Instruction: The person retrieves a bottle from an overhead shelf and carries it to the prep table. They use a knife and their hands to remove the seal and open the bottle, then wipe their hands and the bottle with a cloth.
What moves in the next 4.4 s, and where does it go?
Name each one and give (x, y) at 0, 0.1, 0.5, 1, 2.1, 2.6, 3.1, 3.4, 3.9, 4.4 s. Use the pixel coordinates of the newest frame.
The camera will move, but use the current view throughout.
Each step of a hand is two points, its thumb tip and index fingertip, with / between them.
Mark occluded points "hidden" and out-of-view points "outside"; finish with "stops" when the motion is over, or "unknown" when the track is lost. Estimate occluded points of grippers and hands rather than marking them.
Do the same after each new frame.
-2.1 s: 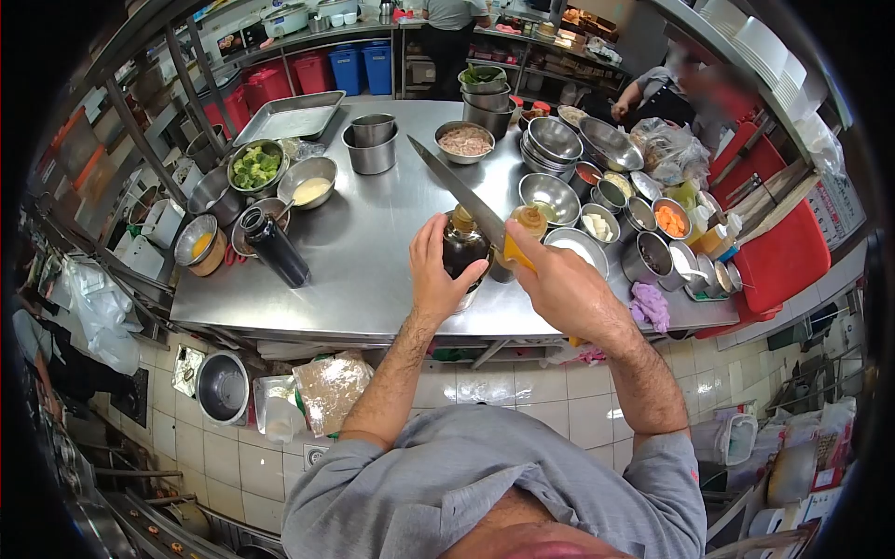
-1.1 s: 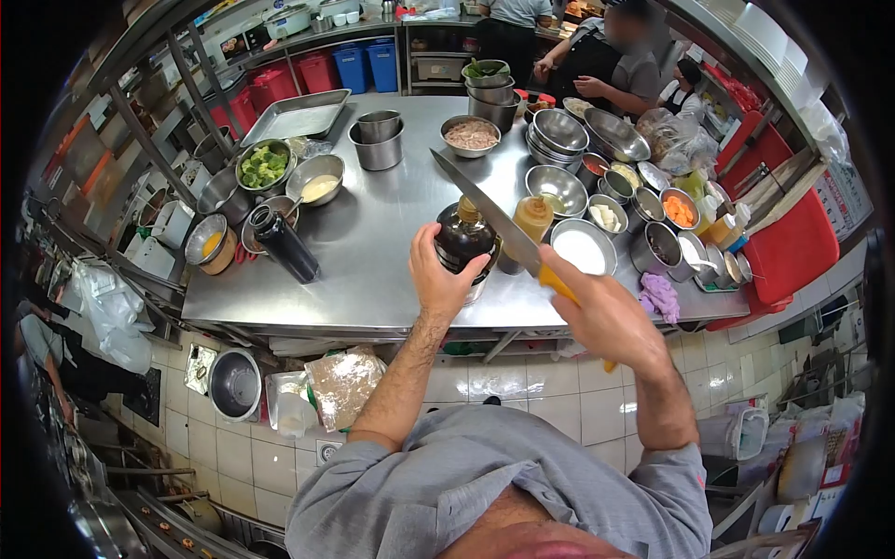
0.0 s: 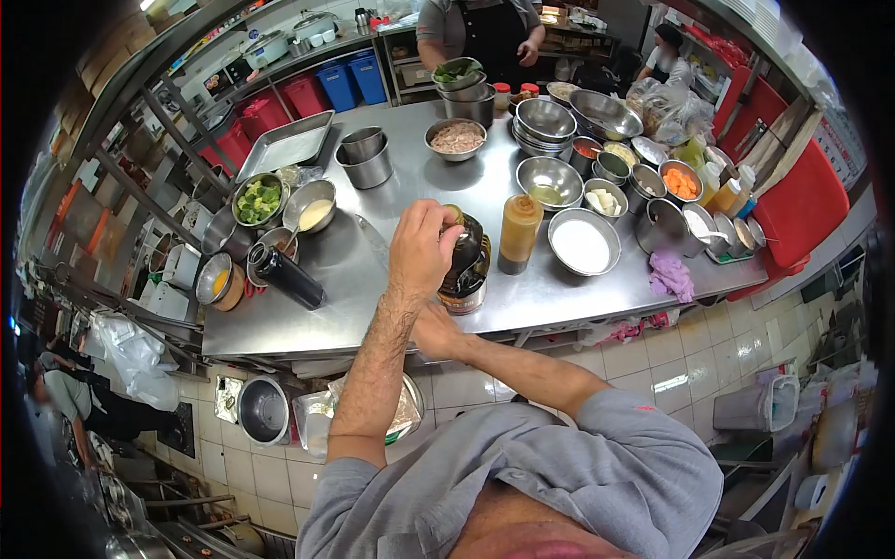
large dark sauce bottle with gold cap: (466, 260) (467, 258) (469, 258) (468, 257) (449, 258) (446, 251) (448, 254) (446, 250) (446, 258) (446, 261)
left hand: (459, 231)/(450, 217) (459, 227)/(450, 217) (462, 232)/(453, 223) (465, 235)/(456, 227) (463, 240)/(431, 218) (462, 239)/(432, 216) (461, 238)/(433, 218) (463, 238)/(435, 217) (461, 244)/(431, 220) (417, 304)/(393, 298)
right hand: (414, 330)/(403, 311) (429, 340)/(415, 318) (480, 311)/(475, 291) (484, 275)/(481, 264) (447, 230)/(454, 232) (452, 224)/(453, 226) (451, 225)/(453, 225) (449, 224)/(450, 226) (460, 228)/(453, 223) (447, 334)/(437, 324)

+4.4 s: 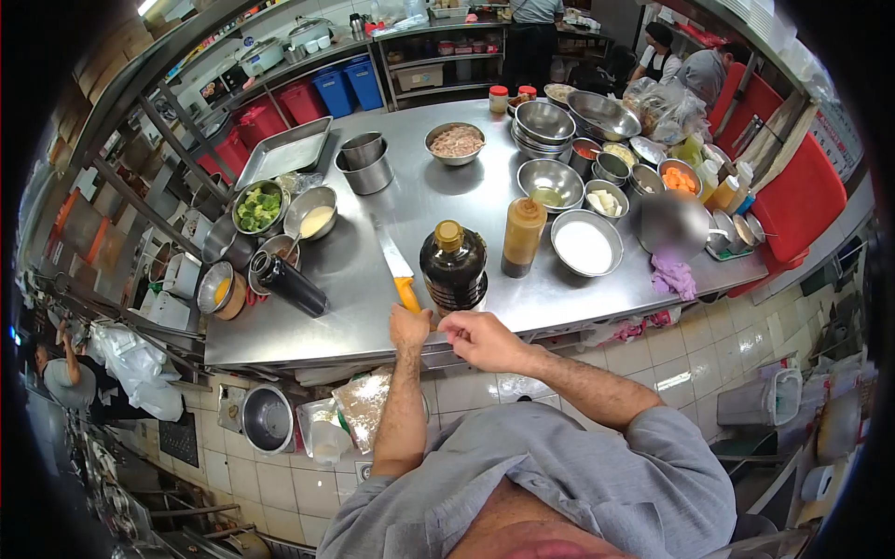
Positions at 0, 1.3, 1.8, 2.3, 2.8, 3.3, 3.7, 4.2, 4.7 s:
large knife with yellow handle: (399, 268) (505, 242) (511, 245) (491, 234) (470, 224) (454, 216) (439, 211) (435, 207) (505, 258)
left hand: (422, 309)/(398, 303) (478, 264)/(425, 231) (479, 266)/(426, 231) (477, 263)/(422, 231) (474, 261)/(421, 229) (476, 263)/(423, 230) (477, 262)/(421, 233) (479, 264)/(421, 237) (460, 237)/(444, 225)
right hand: (455, 339)/(445, 329) (556, 283)/(533, 235) (569, 287)/(539, 240) (552, 270)/(517, 225) (536, 268)/(499, 225) (512, 237)/(473, 206) (484, 232)/(447, 198) (477, 231)/(442, 196) (528, 300)/(522, 256)

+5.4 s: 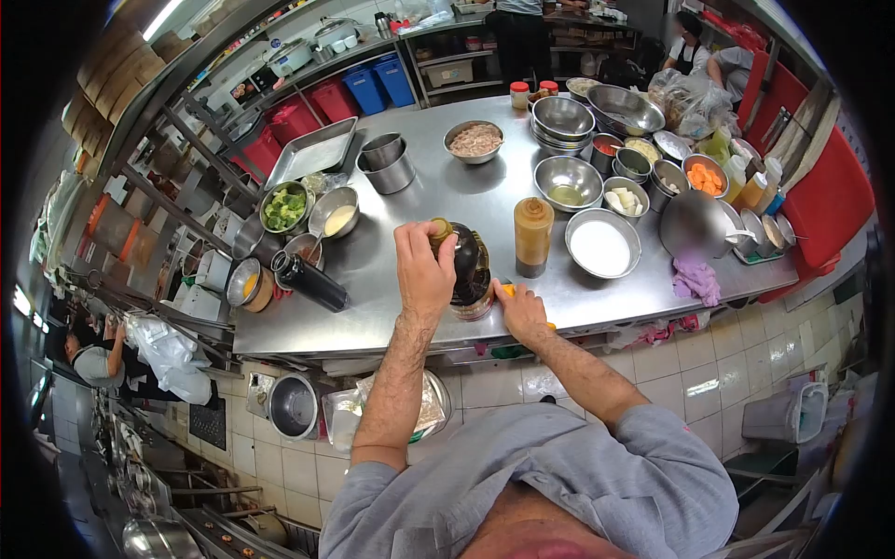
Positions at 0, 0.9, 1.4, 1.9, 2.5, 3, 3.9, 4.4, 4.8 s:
large knife with yellow handle: (496, 282) (486, 277) (486, 277) (486, 277) (486, 277) (486, 277) (486, 277) (495, 256) (478, 239)
large dark sauce bottle with gold cap: (466, 266) (460, 271) (454, 270) (453, 268) (456, 266) (452, 268) (459, 253) stops
left hand: (450, 236)/(435, 230) (455, 238)/(433, 218) (455, 239)/(428, 216) (454, 239)/(430, 216) (454, 240)/(428, 217) (449, 237)/(428, 222) (438, 228)/(416, 224) stops
right hand: (510, 303)/(496, 282) (438, 229)/(443, 226) (440, 232)/(440, 232) (448, 228)/(447, 226) (442, 229)/(451, 231) (446, 250)/(444, 218) (473, 289)/(482, 238) (519, 296)/(511, 258) (518, 279)/(500, 234)

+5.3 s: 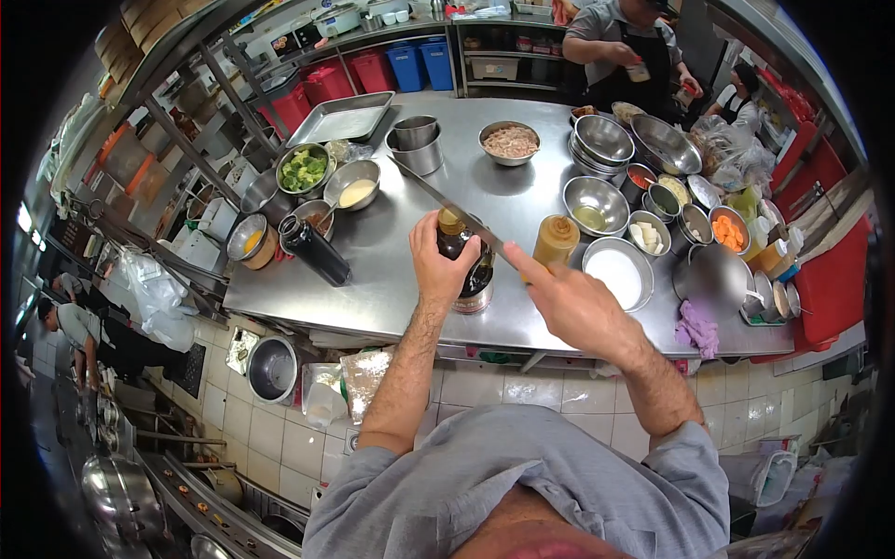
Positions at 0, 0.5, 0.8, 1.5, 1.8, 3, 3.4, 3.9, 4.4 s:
large knife with yellow handle: (494, 243) (451, 210) (446, 204) (447, 204) (441, 202) (505, 264) (499, 258) (506, 280) (506, 280)
left hand: (474, 243)/(443, 214) (473, 244)/(442, 215) (474, 244)/(443, 215) (476, 246)/(434, 220) (475, 246)/(432, 220) (472, 224)/(462, 221) (471, 237)/(456, 211) (472, 231)/(450, 208) (467, 230)/(446, 208)
right hand: (546, 293)/(517, 243) (494, 242)/(464, 204) (479, 234)/(457, 193) (482, 225)/(455, 190) (470, 227)/(449, 187) (512, 298)/(508, 267) (504, 283)/(503, 267) (459, 218)/(461, 218) (455, 217)/(462, 218)

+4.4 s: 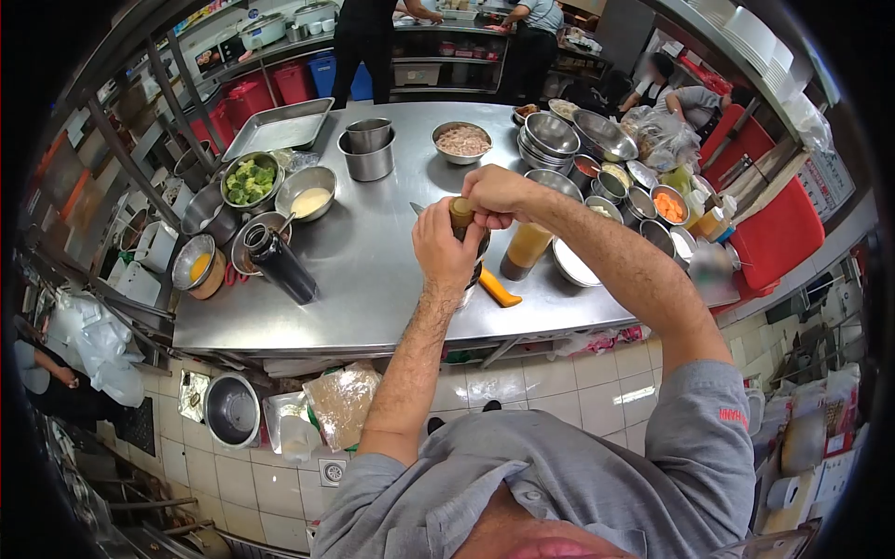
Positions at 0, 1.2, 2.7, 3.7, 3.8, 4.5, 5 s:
large dark sauce bottle with gold cap: (471, 249) (469, 242) (508, 239) (495, 247) (494, 248) (503, 237) (501, 243)
left hand: (477, 220)/(453, 199) (474, 219)/(454, 197) (472, 192)/(456, 202) (462, 185)/(459, 209) stops
right hand: (468, 207)/(471, 208) (476, 206)/(471, 204) (512, 214)/(512, 198) (669, 235)/(670, 226) (668, 238)/(668, 230) (653, 278)/(651, 273) (559, 312)/(550, 299)

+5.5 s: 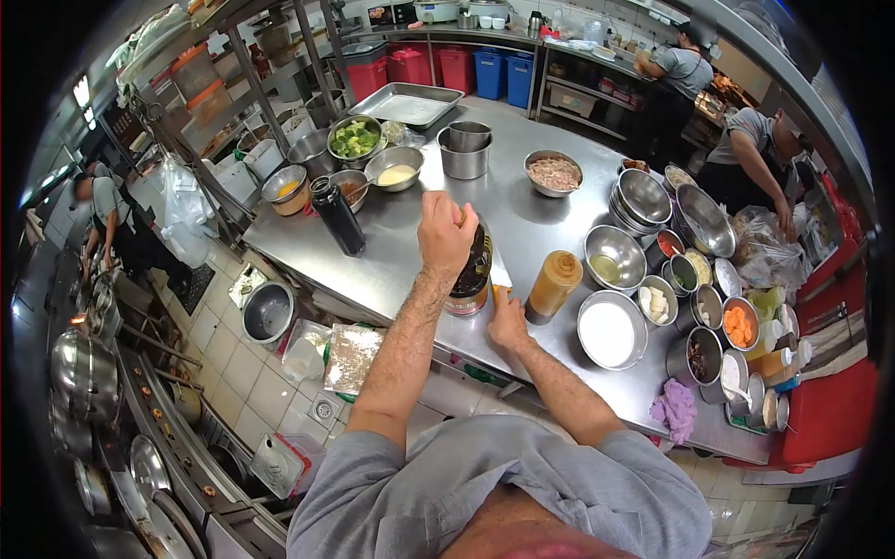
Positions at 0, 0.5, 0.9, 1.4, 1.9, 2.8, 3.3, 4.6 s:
large knife with yellow handle: (499, 277) (498, 280) (497, 281) (499, 282) (498, 298) stops
large dark sauce bottle with gold cap: (470, 266) (467, 265) (467, 264) (465, 263) (446, 270) (415, 255) (411, 252) (419, 255)
left hand: (467, 208)/(453, 215) (471, 220)/(454, 214) (471, 225)/(459, 220) (468, 228)/(457, 211) (449, 234)/(428, 213) (430, 248)/(427, 222) stops
right hand: (496, 321)/(502, 291) (499, 324)/(505, 292) (495, 327)/(503, 297) (502, 334)/(507, 310) (462, 244)/(463, 229) (432, 223)/(437, 227) (414, 245)/(424, 226) (439, 225)/(439, 235)

